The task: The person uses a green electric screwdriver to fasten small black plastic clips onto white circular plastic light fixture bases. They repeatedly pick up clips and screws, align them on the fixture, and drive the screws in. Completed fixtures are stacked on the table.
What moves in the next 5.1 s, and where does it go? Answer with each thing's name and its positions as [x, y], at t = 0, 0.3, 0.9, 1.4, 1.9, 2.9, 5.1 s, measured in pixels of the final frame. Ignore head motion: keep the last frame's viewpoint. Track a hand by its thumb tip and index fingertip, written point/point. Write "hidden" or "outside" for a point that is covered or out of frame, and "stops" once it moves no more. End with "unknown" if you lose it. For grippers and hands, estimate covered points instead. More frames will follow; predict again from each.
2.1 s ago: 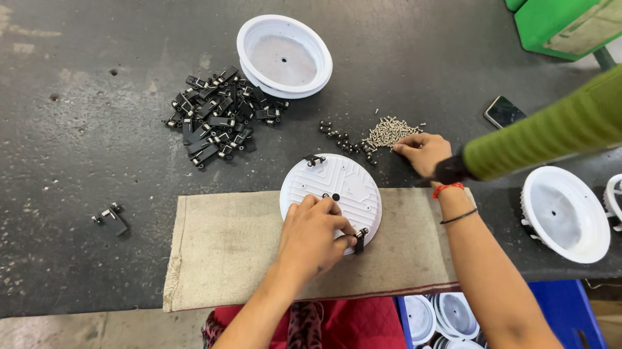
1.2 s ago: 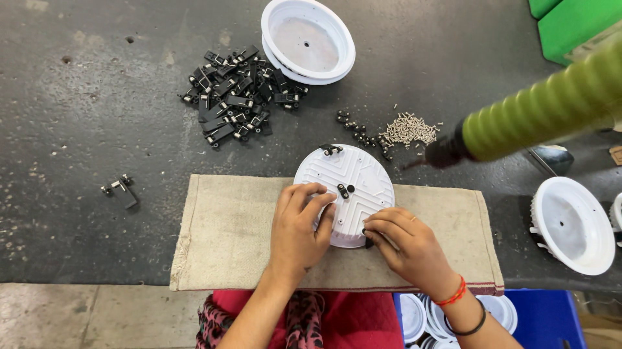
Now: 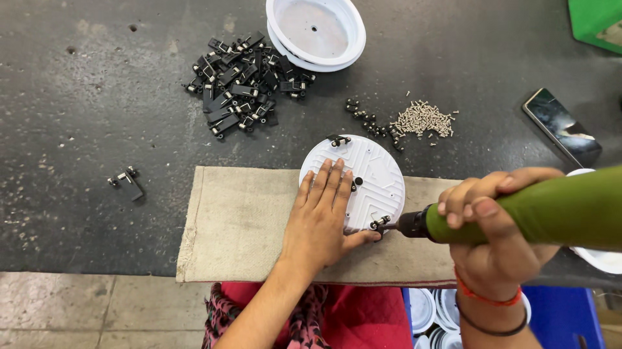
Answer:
green electric screwdriver: [525, 213] [522, 219] [506, 237] [521, 201] [580, 213] [606, 89] [522, 178]
white round fixture base: [352, 186] [351, 189] [342, 184] [346, 198] [378, 252] [509, 277] hidden
white round fixture base: [316, 27] [316, 27] [316, 27] [316, 27] [316, 27] [316, 27] [373, 218]
black spring clip: [379, 226] [378, 229] [373, 231] [375, 238] hidden hidden hidden
left hand: [377, 241]/[343, 172] [379, 244]/[343, 174] [373, 243]/[341, 175] [373, 244]/[346, 181] [370, 302]/[392, 280] [358, 271]/[351, 227] [399, 212]/[391, 177]
right hand: [486, 203]/[507, 194] [470, 206]/[489, 202] [421, 218]/[450, 209] [419, 213]/[448, 197] [548, 217]/[569, 213] [549, 272]/[546, 262] [579, 153]/[594, 139]

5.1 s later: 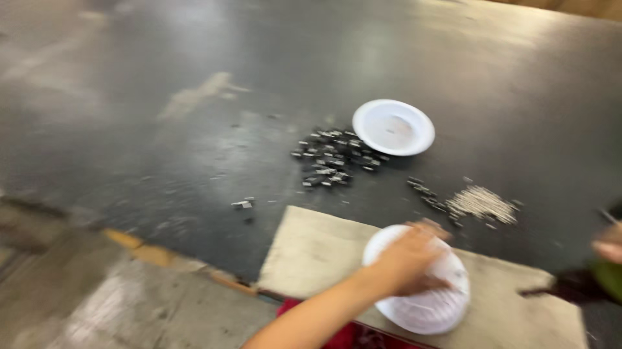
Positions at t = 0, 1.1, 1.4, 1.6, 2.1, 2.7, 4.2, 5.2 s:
green electric screwdriver: [593, 281] [585, 288] [596, 294] [594, 302] [534, 269] [558, 297] [548, 304] [615, 304]
small black cable clamp: hidden hidden hidden [409, 205] [409, 197] [403, 192] [403, 192] [421, 275]
left hand: [446, 284]/[440, 249] [398, 199]/[409, 181] [405, 209]/[407, 206] [403, 206]/[406, 203] [405, 200]/[405, 198] [402, 193]/[403, 191] [403, 193]/[403, 192] [411, 285]/[421, 276]
right hand: [608, 242]/outside [464, 253]/[484, 246] [478, 252]/[496, 247] [471, 256]/[490, 249] [465, 245]/[478, 241] [519, 269]/[536, 267] [523, 276]/[540, 275] [499, 269]/[519, 258]

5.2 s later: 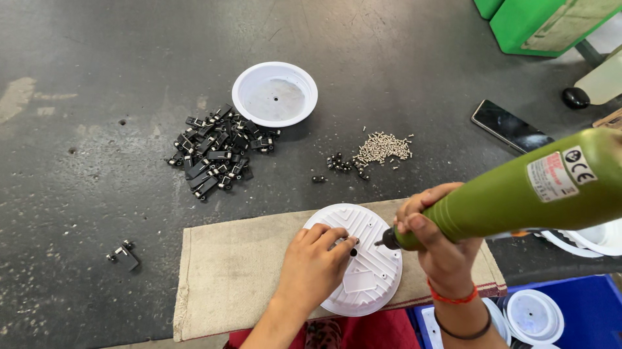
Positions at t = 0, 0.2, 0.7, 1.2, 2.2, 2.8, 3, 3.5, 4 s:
green electric screwdriver: [505, 199] [497, 195] [482, 190] [480, 190] [467, 190] [482, 171] [508, 203] [496, 230] [490, 225]
white round fixture base: [350, 260] [349, 259] [349, 257] [347, 256] [347, 254] [341, 255] [333, 237] stops
small black cable clamp: [352, 240] [352, 240] [353, 240] [354, 239] [354, 239] [352, 238] [344, 224] stops
left hand: [346, 255]/[353, 241] [345, 251]/[351, 243] [342, 250]/[350, 243] [344, 250]/[350, 242] [322, 235]/[319, 214] [331, 209]/[334, 190] [365, 234]/[337, 182] [379, 266]/[342, 221] [378, 268]/[342, 223]
right hand: [415, 216]/[428, 199] [407, 211]/[422, 193] [394, 208]/[408, 192] [387, 207]/[403, 194] [395, 203]/[407, 193] [420, 188]/[431, 175] [465, 206]/[473, 199] [408, 236]/[426, 221] [413, 236]/[429, 221]

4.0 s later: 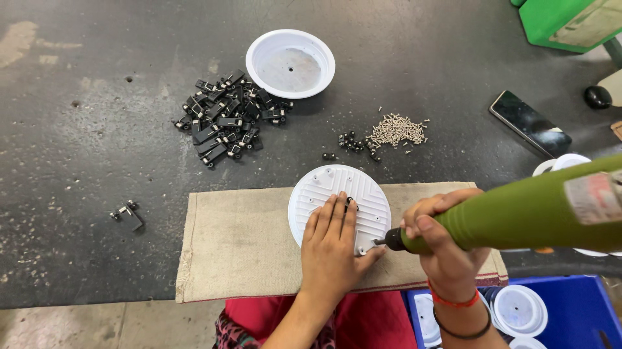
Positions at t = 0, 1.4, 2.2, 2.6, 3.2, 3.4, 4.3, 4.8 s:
green electric screwdriver: [505, 215] [489, 206] [462, 35] stops
black spring clip: hidden hidden hidden [239, 147] [345, 260] [352, 258] [352, 257] [357, 267]
left hand: [381, 251]/[350, 203] [372, 255]/[351, 213] [263, 169]/[263, 158] [241, 153]/[239, 143] [347, 267]/[344, 251] [347, 266]/[347, 251] [338, 255]/[342, 262] [355, 267]/[345, 267]
right hand: [425, 220]/[443, 206] [410, 226]/[423, 208] [423, 232]/[417, 229] [409, 240]/[406, 238] [360, 263]/[355, 251] [364, 264]/[360, 255] [365, 265]/[356, 257] [363, 272]/[361, 274]

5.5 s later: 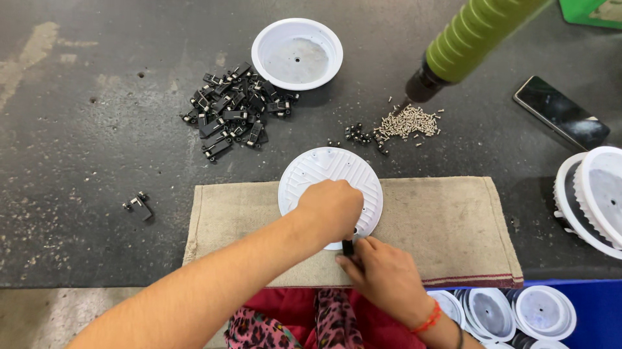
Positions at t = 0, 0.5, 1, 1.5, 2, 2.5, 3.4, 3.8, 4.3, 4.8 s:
black spring clip: [348, 243] [347, 246] [359, 246] [360, 242] [361, 241] stops
left hand: [345, 229]/[343, 218] [342, 229]/[341, 223] [357, 246]/[347, 246] [359, 241]/[347, 243] [361, 242]/[348, 243] [361, 240]/[349, 241] [362, 240]/[355, 236] stops
right hand: [342, 261]/[360, 261] [341, 267]/[341, 244] [428, 147]/[428, 140] [411, 142]/[414, 136] [418, 151]/[418, 146] [420, 152]/[419, 147] [386, 253]/[366, 225] [386, 242]/[371, 221] [377, 238]/[372, 229] [380, 238]/[374, 230]

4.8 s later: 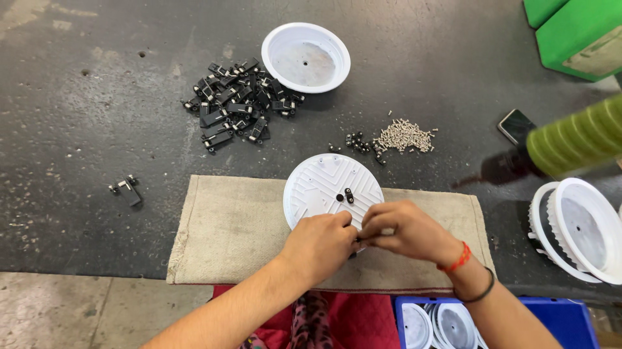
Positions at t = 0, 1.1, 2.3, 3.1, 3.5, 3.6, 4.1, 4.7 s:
green electric screwdriver: [559, 147] [505, 216] [502, 236] [550, 199] outside stops
left hand: [358, 247]/[345, 243] [357, 246]/[348, 244] [360, 244]/[352, 245] [352, 246]/[352, 230] [361, 250]/[358, 232] [361, 250]/[357, 232] [326, 222]/[319, 208] [322, 220]/[319, 207]
right hand: [371, 246]/[366, 238] [443, 201]/[467, 194] [421, 216]/[447, 207] [568, 241]/[490, 201] [421, 151]/[417, 147] [413, 147]/[413, 145] [407, 156]/[408, 153] [364, 245]/[364, 236]

